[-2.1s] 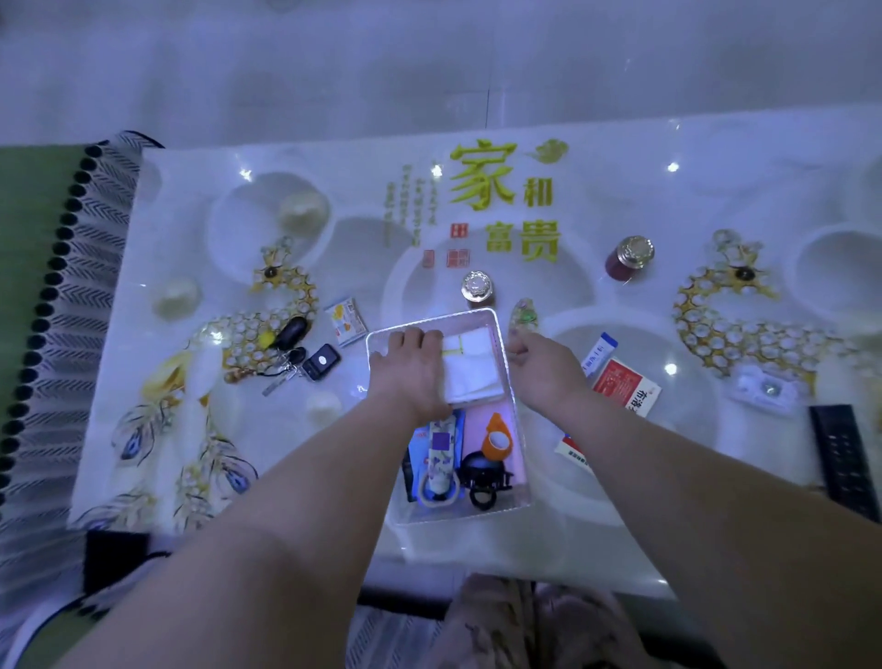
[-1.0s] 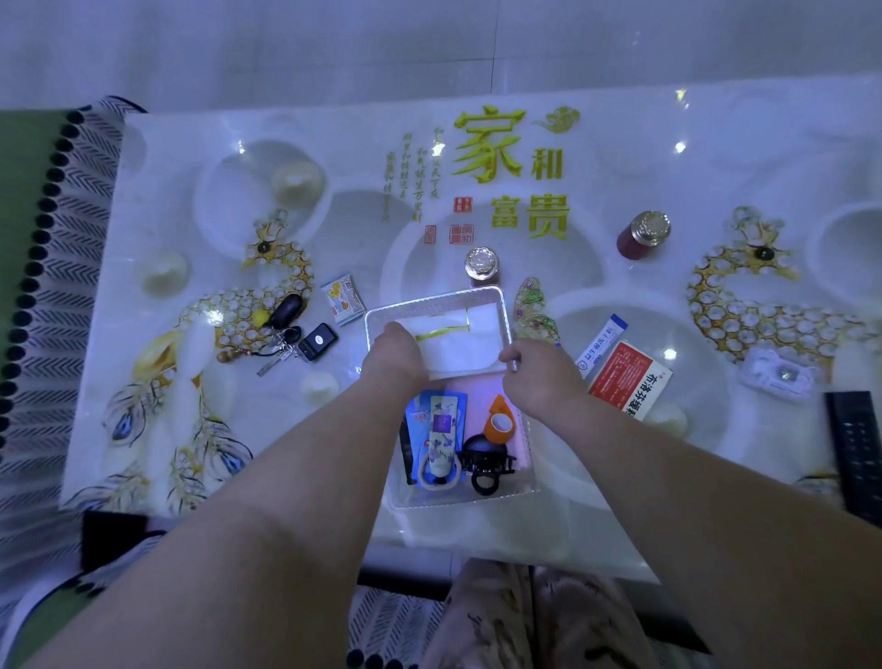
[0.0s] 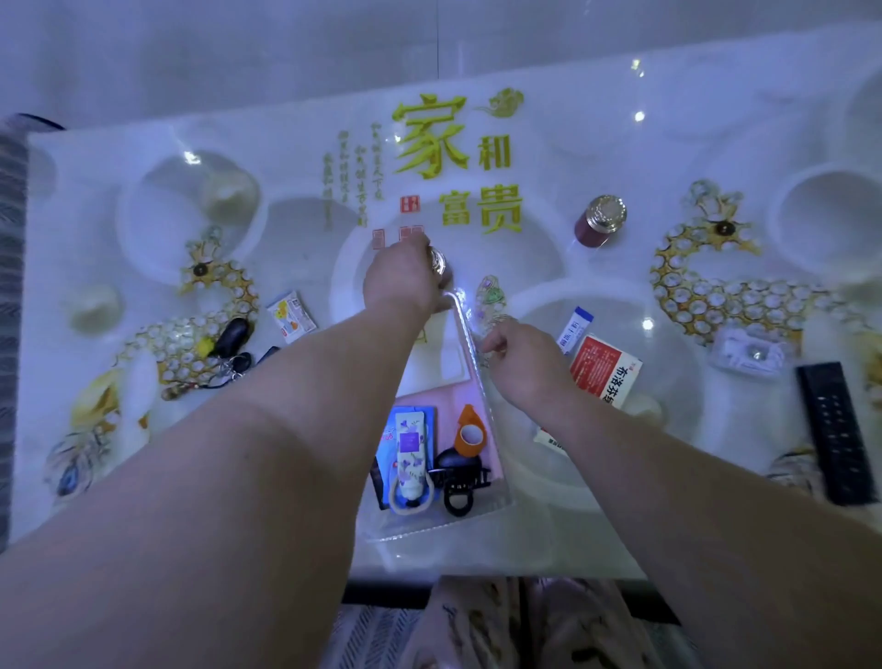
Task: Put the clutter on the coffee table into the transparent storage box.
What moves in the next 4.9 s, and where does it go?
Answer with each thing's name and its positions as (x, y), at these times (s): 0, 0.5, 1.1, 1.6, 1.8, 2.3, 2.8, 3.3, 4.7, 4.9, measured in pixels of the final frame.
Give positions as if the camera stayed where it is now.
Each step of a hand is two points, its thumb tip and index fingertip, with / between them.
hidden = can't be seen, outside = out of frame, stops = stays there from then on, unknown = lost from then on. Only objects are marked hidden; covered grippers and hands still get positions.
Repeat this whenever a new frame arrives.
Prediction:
red bottle with gold cap: (437, 265) (405, 342) (444, 405) hidden hidden hidden (444, 401) stops
red bottle with gold cap: (599, 221) (599, 221) (599, 221) (599, 221) (599, 221) (594, 230) (489, 361) (451, 443) (441, 440) (440, 439)
left hand: (439, 276)/(425, 249) (408, 352)/(372, 345) (455, 414)/(428, 404) (483, 317)/(475, 297) (503, 291)/(500, 270) (494, 289)/(488, 261) (348, 391)/(348, 351) (346, 417)/(339, 385) (351, 433)/(366, 403) (374, 423)/(390, 399)
right hand: (506, 353)/(480, 347) (518, 388)/(489, 383) (571, 376)/(547, 363) (621, 288)/(615, 232) (624, 261)/(610, 191) (616, 243)/(608, 207) (494, 377)/(490, 341) (443, 461)/(436, 430) (427, 454)/(431, 416) (461, 419)/(459, 414)

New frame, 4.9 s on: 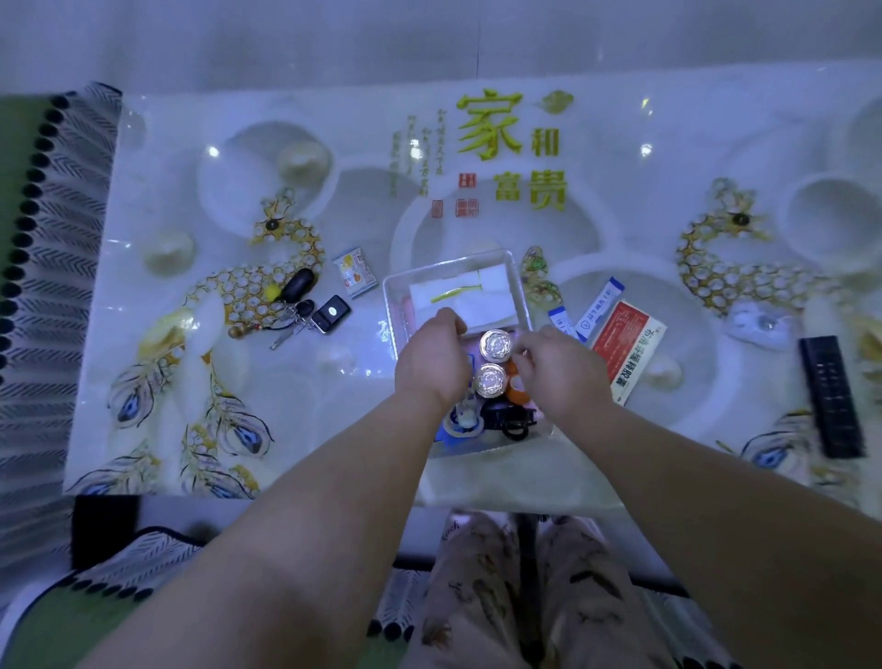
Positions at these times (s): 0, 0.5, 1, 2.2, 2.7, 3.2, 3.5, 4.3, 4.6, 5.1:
blue and white sachets: (584, 316) (584, 316) (577, 313) (581, 313) (580, 315) (453, 354) (447, 396) stops
red and white medicine box: (623, 353) (623, 353) (623, 353) (623, 361) (626, 365) (568, 353) (529, 374) (433, 393) (412, 345) (403, 326)
left hand: (446, 345)/(458, 329) (591, 323)/(590, 313) (577, 328)/(542, 314) (598, 323)/(586, 326) (600, 334)/(584, 334) (464, 384)/(457, 381) (429, 408)/(418, 403) (376, 376)/(384, 379) (371, 363)/(377, 363) (369, 361)/(376, 353)
right hand: (521, 347)/(516, 346) (660, 347)/(643, 344) (659, 336)/(653, 331) (637, 346)/(643, 353) (643, 348)/(653, 345) (583, 336)/(584, 329) (539, 362)/(542, 354) (433, 371)/(445, 365) (410, 335)/(423, 324) (438, 340)/(429, 338)

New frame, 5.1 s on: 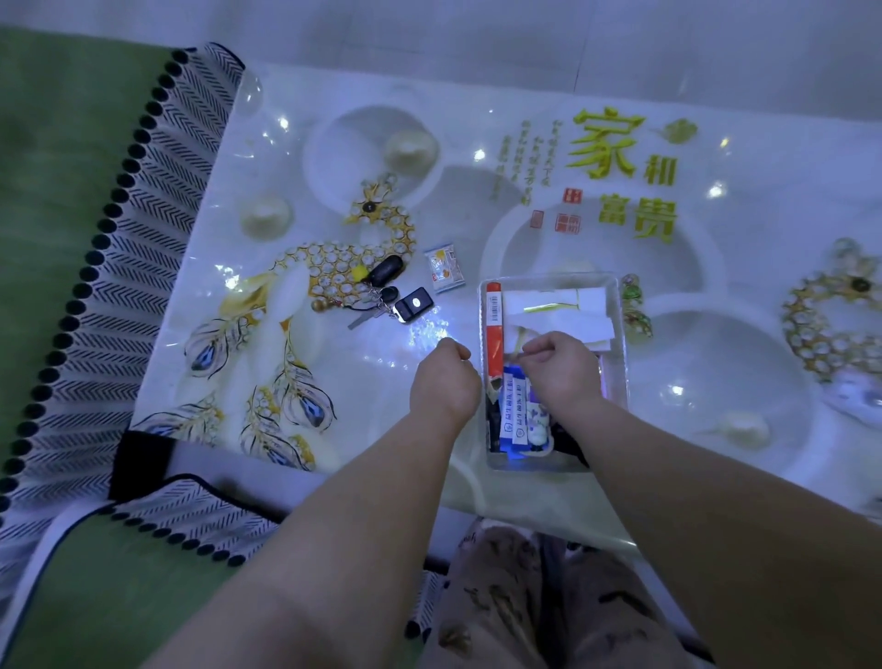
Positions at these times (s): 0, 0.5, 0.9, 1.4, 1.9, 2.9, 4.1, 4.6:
small white and yellow packet: (444, 266) (444, 266) (448, 264) (453, 266) (456, 266) (561, 373) hidden hidden
left hand: (459, 361)/(463, 354) (457, 287)/(459, 289) (443, 269)/(432, 256) (441, 272)/(435, 253) (453, 262)/(440, 259) (492, 354)/(474, 352) (399, 311)/(398, 301) (396, 307)/(374, 298)
right hand: (530, 352)/(524, 350) (564, 324)/(557, 322) (527, 280)/(519, 266) (544, 301)/(517, 277) (581, 351)/(553, 320) (608, 388)/(571, 368) (494, 315)/(487, 308) (502, 317)/(489, 314)

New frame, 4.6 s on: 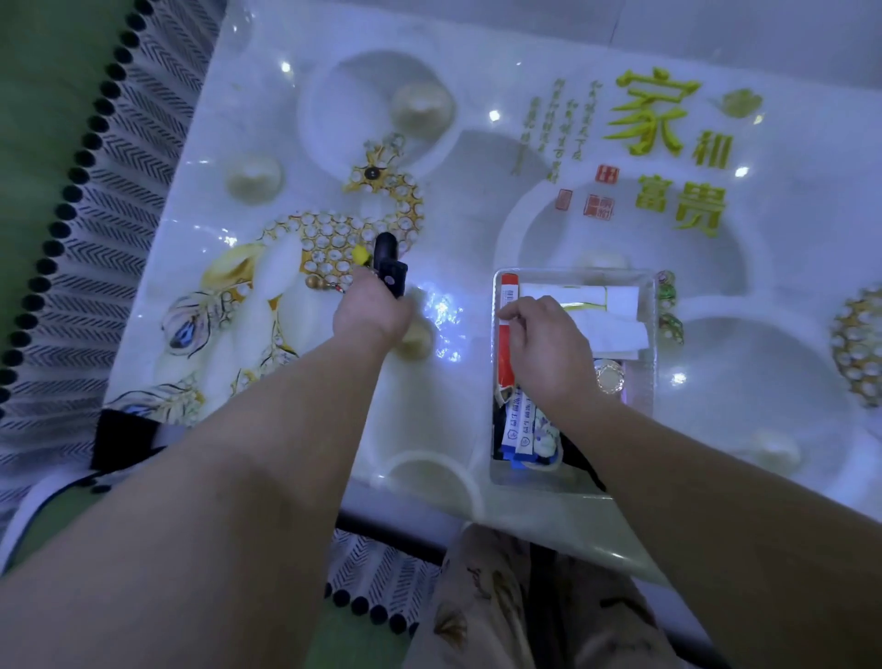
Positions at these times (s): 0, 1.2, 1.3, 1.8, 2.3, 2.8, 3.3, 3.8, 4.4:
bunch of keys with black fobs: (386, 266) (554, 348) (557, 355) (551, 397) stops
small clear plastic case: outside outside outside outside outside outside outside outside (792, 454)
black remote control: outside outside outside outside outside outside outside outside (869, 480)
left hand: (398, 295)/(374, 282) (606, 382)/(575, 371) (599, 391)/(574, 372) (533, 384)/(533, 384) (784, 425)/(778, 418) outside outside outside (764, 467)/(767, 417)
right hand: (521, 318)/(505, 312) (708, 418)/(660, 408) (706, 423)/(661, 415) (704, 446)/(671, 429) outside/(845, 483) outside outside outside (862, 511)/outside

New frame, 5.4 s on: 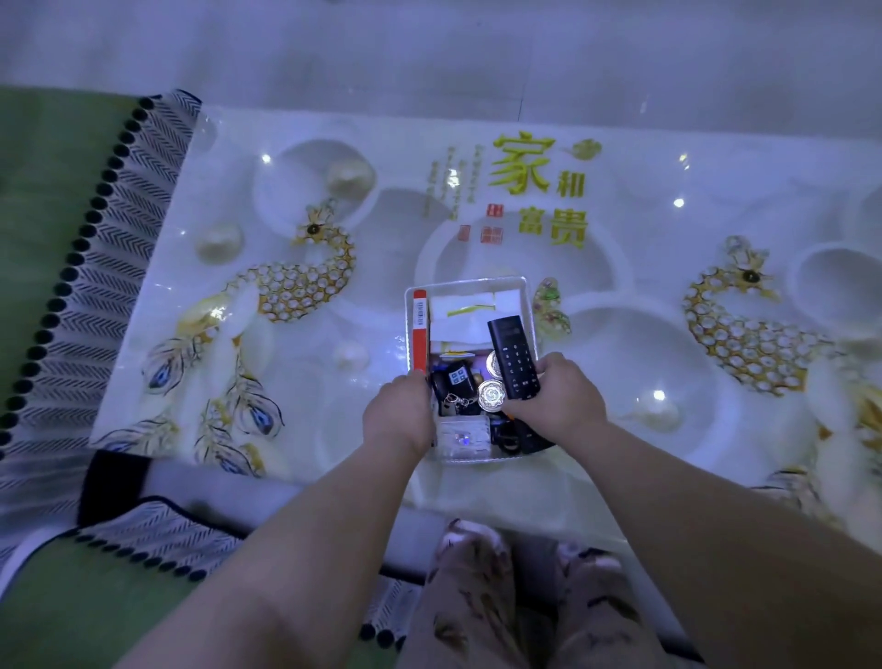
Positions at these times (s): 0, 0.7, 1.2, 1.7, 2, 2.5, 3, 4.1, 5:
transparent storage box: (473, 370) (473, 370) (472, 371) (487, 372) (546, 370) (695, 349) (862, 249) outside outside
white tissue pack: (469, 317) (469, 317) (469, 317) (487, 319) (550, 316) (706, 294) (867, 202) outside outside
red bottle with gold cap: (493, 364) (493, 364) (493, 364) (513, 366) (574, 367) (730, 350) outside outside outside
red bottle with gold cap: (492, 396) (492, 396) (492, 396) (503, 398) (559, 398) (711, 380) (878, 282) outside outside
red and white medicine box: (419, 332) (419, 332) (419, 332) (429, 334) (489, 323) (637, 292) (794, 199) (852, 183) (854, 166)
bunch of keys with black fobs: (456, 386) (456, 386) (456, 386) (477, 386) (533, 384) (678, 361) (838, 266) outside hidden
small clear plastic case: (463, 436) (463, 436) (463, 436) (482, 436) (539, 435) (693, 414) (858, 313) outside outside
black remote control: (518, 375) (437, 394) (433, 395) (453, 394) (510, 388) (663, 360) (837, 261) outside outside
left hand: (414, 406)/(418, 387) (392, 399)/(395, 393) (404, 410)/(401, 410) (421, 409)/(417, 405) (471, 396)/(461, 389) (612, 365)/(601, 358) (778, 268)/(780, 275) (832, 260)/(811, 243) outside
right hand: (505, 402)/(534, 374) (416, 413)/(456, 396) (521, 389)/(550, 370) (550, 400)/(563, 394) (612, 405)/(625, 403) (774, 400)/(787, 396) outside outside outside

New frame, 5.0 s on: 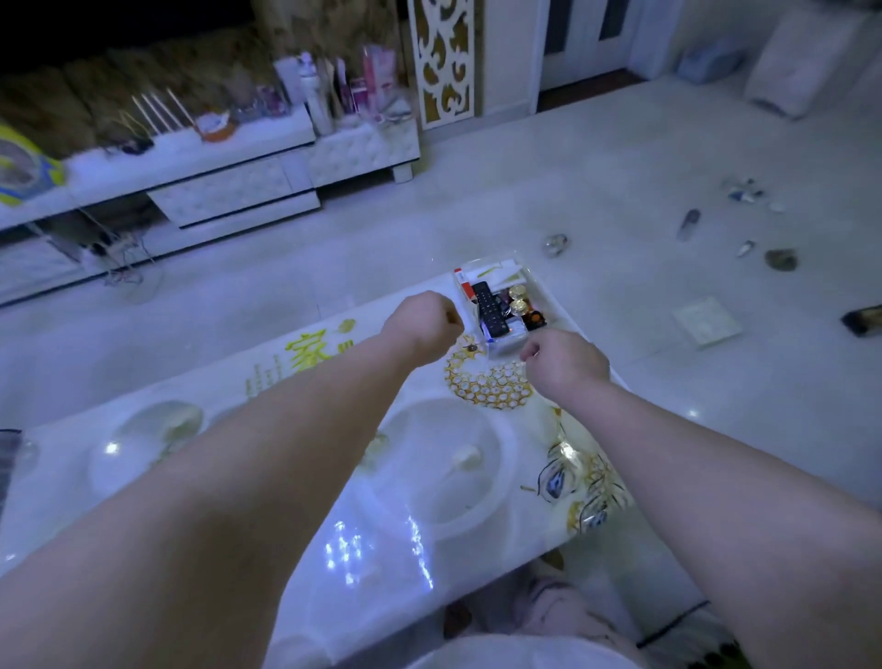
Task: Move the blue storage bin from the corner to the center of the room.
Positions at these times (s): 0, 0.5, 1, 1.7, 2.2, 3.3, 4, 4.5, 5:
left hand: (444, 326)/(452, 337) (569, 280)/(581, 291) (806, 232)/(820, 242) outside (804, 67)/(800, 78) outside outside outside outside
right hand: (542, 358)/(515, 353) (701, 346)/(670, 335) outside outside (874, 99)/(859, 105) outside outside outside outside

